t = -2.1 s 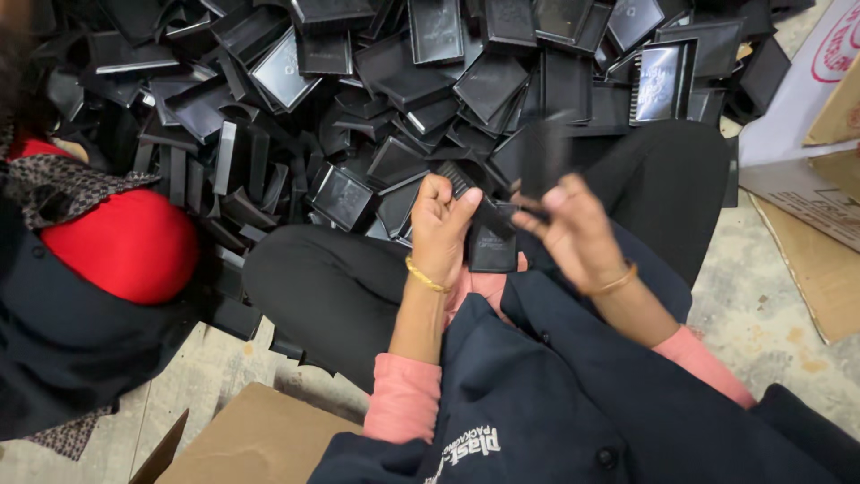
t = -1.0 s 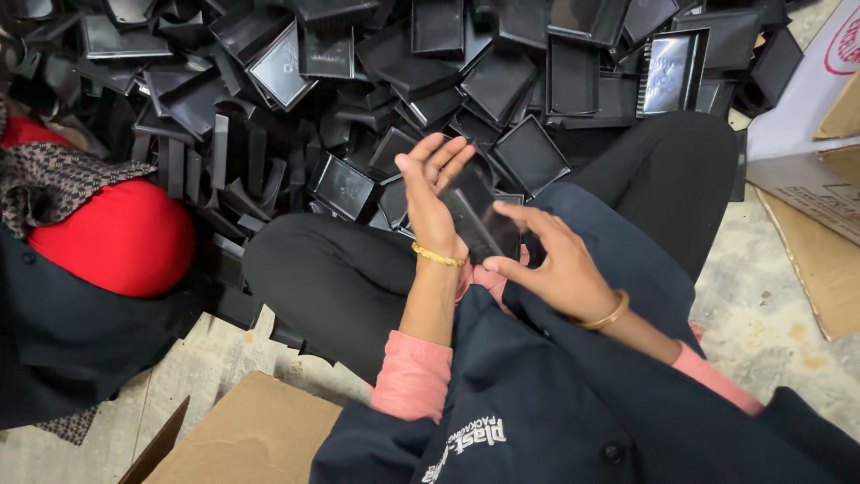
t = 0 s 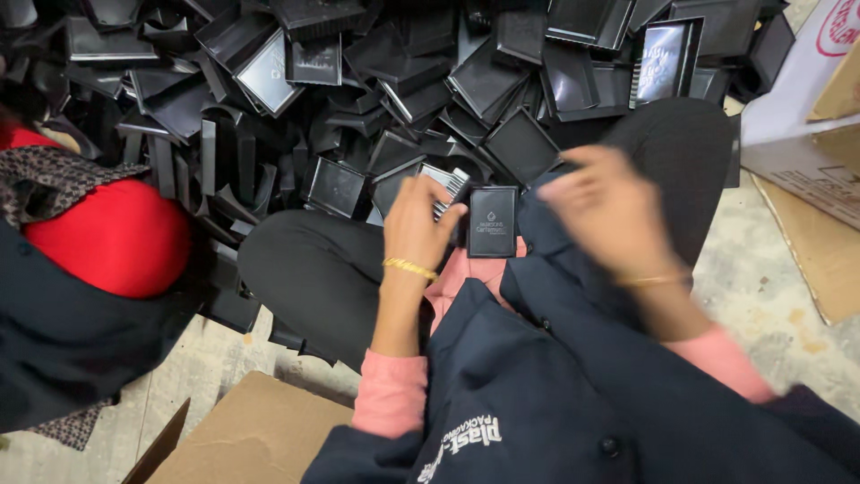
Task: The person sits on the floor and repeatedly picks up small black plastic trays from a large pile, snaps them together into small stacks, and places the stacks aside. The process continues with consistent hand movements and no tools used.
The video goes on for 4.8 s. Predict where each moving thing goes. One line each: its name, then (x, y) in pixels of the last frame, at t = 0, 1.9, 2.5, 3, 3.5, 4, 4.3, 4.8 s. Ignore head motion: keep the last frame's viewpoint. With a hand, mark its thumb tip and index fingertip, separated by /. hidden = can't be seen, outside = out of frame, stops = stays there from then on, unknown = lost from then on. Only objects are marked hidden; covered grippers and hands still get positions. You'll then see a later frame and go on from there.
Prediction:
black ribbed plastic tray: hidden hidden (457, 142) (561, 146) (655, 160) (644, 197) (588, 196) hidden
black plastic tray lid: hidden hidden (580, 78) (603, 142) (686, 164) (657, 195) (580, 206) hidden
left hand: (460, 207)/(443, 197) outside (436, 119)/(455, 82) (530, 96)/(566, 95) (650, 94)/(679, 90) (670, 114)/(647, 131) (596, 110)/(547, 137) (492, 79)/(466, 85)
right hand: (560, 191)/(572, 170) (678, 98)/(674, 89) (581, 111)/(585, 87) (578, 198)/(634, 122) (651, 217)/(697, 150) (668, 233)/(614, 212) (599, 232)/(606, 214) (795, 101)/(778, 95)

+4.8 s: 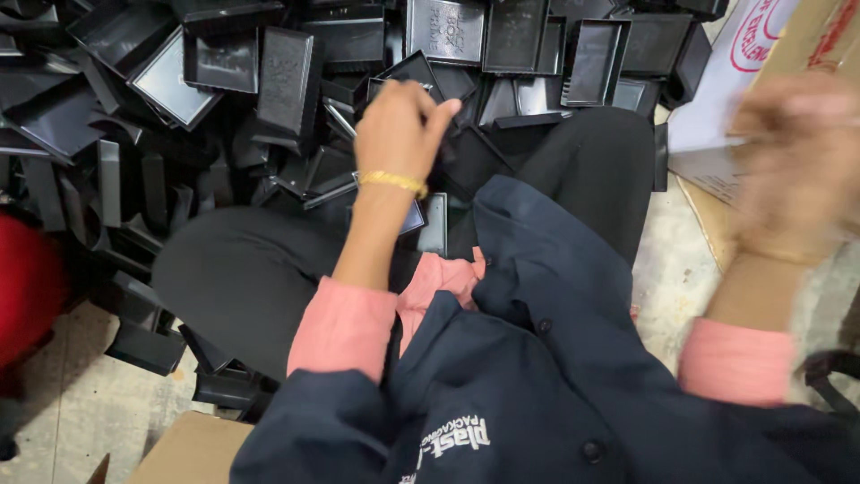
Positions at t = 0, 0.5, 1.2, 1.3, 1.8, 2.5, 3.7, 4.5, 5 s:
black ribbed plastic tray: hidden (441, 148) (451, 191) (455, 187) (460, 199) hidden hidden hidden hidden
black plastic tray lid: hidden (508, 128) (476, 171) (476, 173) (458, 212) hidden hidden hidden hidden
black plastic tray pair: hidden hidden hidden hidden hidden hidden (445, 173) (455, 192) hidden
left hand: (450, 105)/(424, 109) (368, 133)/(400, 103) (429, 142)/(463, 118) (434, 145)/(462, 120) (418, 135)/(408, 160) (442, 157)/(423, 145) (419, 136)/(434, 110) (423, 114)/(406, 146) (442, 95)/(431, 73)
right hand: (724, 131)/(710, 124) (494, 155)/(501, 132) (475, 201)/(503, 127) (474, 203)/(502, 130) (477, 229)/(471, 201) (589, 123)/(589, 99) (459, 205)/(474, 130) (500, 216)/(516, 205) (700, 112)/(686, 103)

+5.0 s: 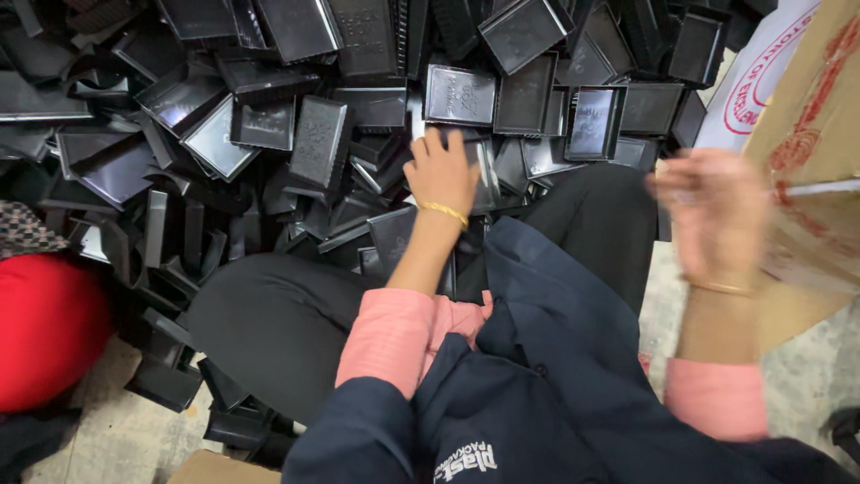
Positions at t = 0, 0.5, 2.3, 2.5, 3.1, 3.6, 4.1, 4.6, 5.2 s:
black plastic tray: hidden (308, 189) (749, 116) hidden hidden hidden hidden hidden hidden
black ribbed plastic tray: (372, 108) (372, 108) (372, 108) (378, 111) (418, 192) (433, 200) (445, 219) (471, 221) hidden
black plastic tray lid: hidden hidden (460, 167) (460, 167) (491, 147) (473, 165) (458, 218) (475, 228) hidden
black embossed plastic tray: (320, 141) (320, 141) (320, 141) (320, 141) (320, 141) (320, 141) (320, 141) (320, 141) (343, 129)
left hand: (462, 152)/(452, 133) (274, 168)/(269, 129) (428, 163)/(405, 157) (409, 157)/(403, 146) (362, 157)/(395, 135) (401, 153)/(428, 136) (409, 157)/(441, 168) (420, 146)/(426, 165) (417, 154)/(390, 131)
right hand: (708, 175)/(693, 166) (484, 183)/(449, 145) (730, 174)/(722, 162) unknown

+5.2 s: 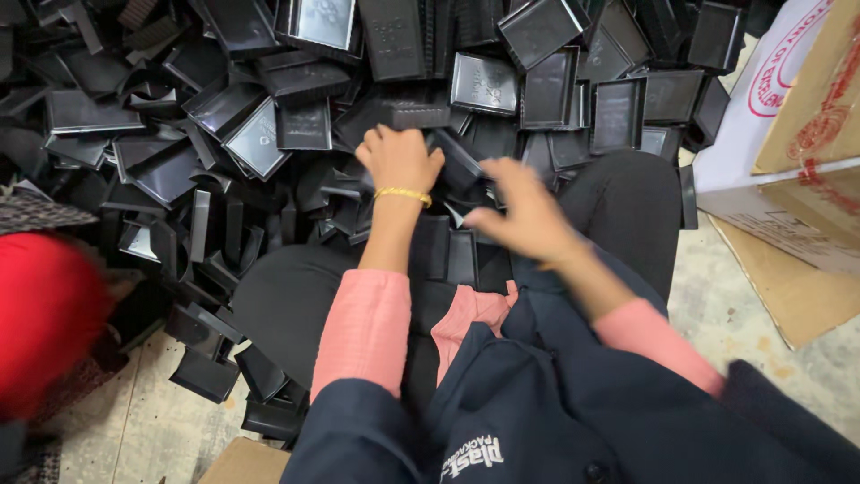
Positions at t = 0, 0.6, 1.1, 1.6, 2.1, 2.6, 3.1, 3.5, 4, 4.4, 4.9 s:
black embossed plastic tray: (370, 128) (423, 192) (446, 201) (414, 185) (407, 185) (437, 190) (463, 176) (480, 191) hidden hidden hidden
black embossed plastic tray: hidden (537, 132) (489, 156) hidden hidden hidden hidden hidden hidden hidden hidden
black plastic tray lid: hidden hidden hidden hidden (453, 249) (488, 158) (473, 182) (480, 204) hidden hidden hidden
glossy black embossed tray: (485, 83) (485, 83) (485, 83) (485, 83) (485, 83) (485, 83) (485, 83) (485, 83) (500, 88) (461, 99) (480, 189)
black plastic tray lid: hidden hidden hidden hidden hidden hidden hidden hidden hidden (540, 156) (532, 132)
left hand: (440, 151)/(414, 129) (431, 151)/(426, 133) (444, 163)/(440, 130) (384, 147)/(401, 125) (346, 148)/(389, 125) (391, 137)/(428, 129) (433, 144)/(464, 126) (456, 139)/(426, 174) (505, 87)/(505, 49) (467, 129)/(450, 70) (453, 144)/(473, 136)
right hand: (491, 222)/(507, 169) (516, 183)/(532, 169) (500, 190)/(507, 124) (471, 261)/(478, 187) (457, 278)/(459, 218) (482, 211)/(490, 160) (482, 219)/(486, 164) (509, 215)/(509, 182) outside/(846, 124) (540, 196)/(543, 151) (547, 173)/(554, 136)

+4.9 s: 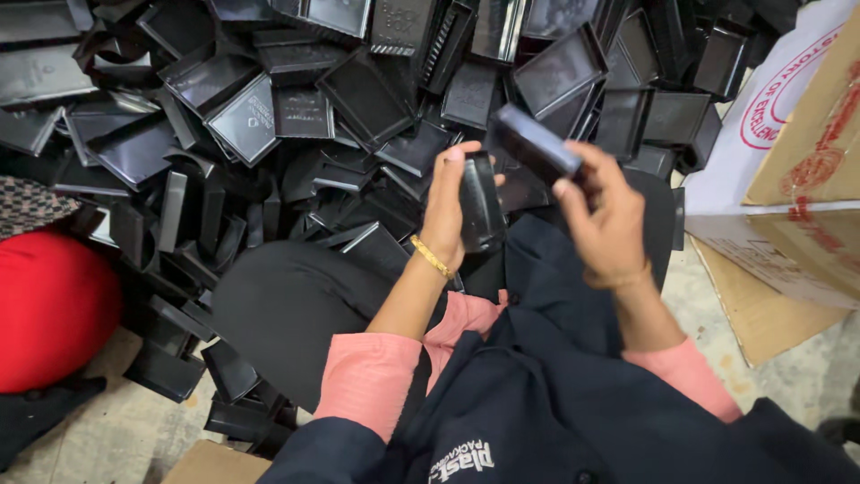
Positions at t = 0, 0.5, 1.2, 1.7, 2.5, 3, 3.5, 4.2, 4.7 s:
glossy black embossed tray: (480, 199) (490, 202) (489, 211) (492, 221) (658, 252) hidden hidden hidden hidden
black plastic tray lid: (535, 144) (574, 170) (505, 207) (503, 221) (663, 256) hidden hidden hidden hidden
black ribbed plastic tray stack: hidden hidden hidden hidden hidden (435, 115) (414, 172) (482, 225) (489, 229)
left hand: (455, 150)/(475, 142) (476, 163)/(489, 153) (458, 163)/(495, 152) (465, 161)/(499, 165) (439, 102)/(413, 97) (427, 141)/(402, 69) (355, 160)/(383, 115) (448, 177)/(484, 175) (463, 179)/(492, 172)
right hand: (545, 187)/(556, 151) (544, 207)/(574, 172) (508, 235)/(526, 184) (508, 245)/(505, 202) (692, 281)/(697, 286) (772, 269)/(769, 257) (563, 155)/(566, 155) (502, 243)/(514, 184) (499, 261)/(517, 206)

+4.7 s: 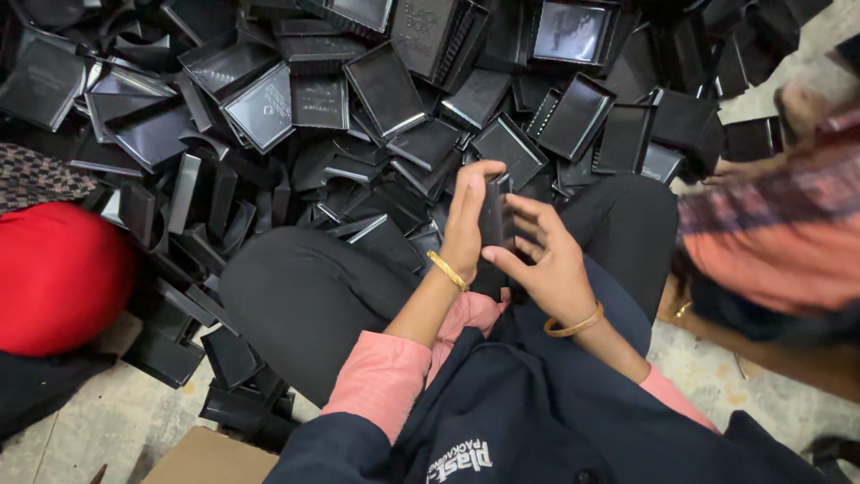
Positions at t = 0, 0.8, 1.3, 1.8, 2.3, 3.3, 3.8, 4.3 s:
black ribbed plastic tray stack: (494, 226) (440, 202) (479, 232) (478, 221) (495, 229) (517, 224) hidden hidden
black plastic tray lid: hidden hidden hidden (513, 178) (530, 225) (529, 214) hidden hidden
left hand: (471, 174)/(499, 169) (435, 174)/(409, 153) (488, 183)/(478, 165) (459, 170)/(457, 154) (490, 179)/(486, 149) (469, 175)/(491, 175) (150, 275)/(123, 267) (286, 348)/(245, 302)
right hand: (503, 258)/(523, 204) (506, 214)/(503, 206) (514, 211)/(509, 216) (528, 202)/(534, 176) (524, 252)/(537, 202) (503, 271)/(530, 215) (539, 190)/(542, 155) (549, 155)/(561, 143)

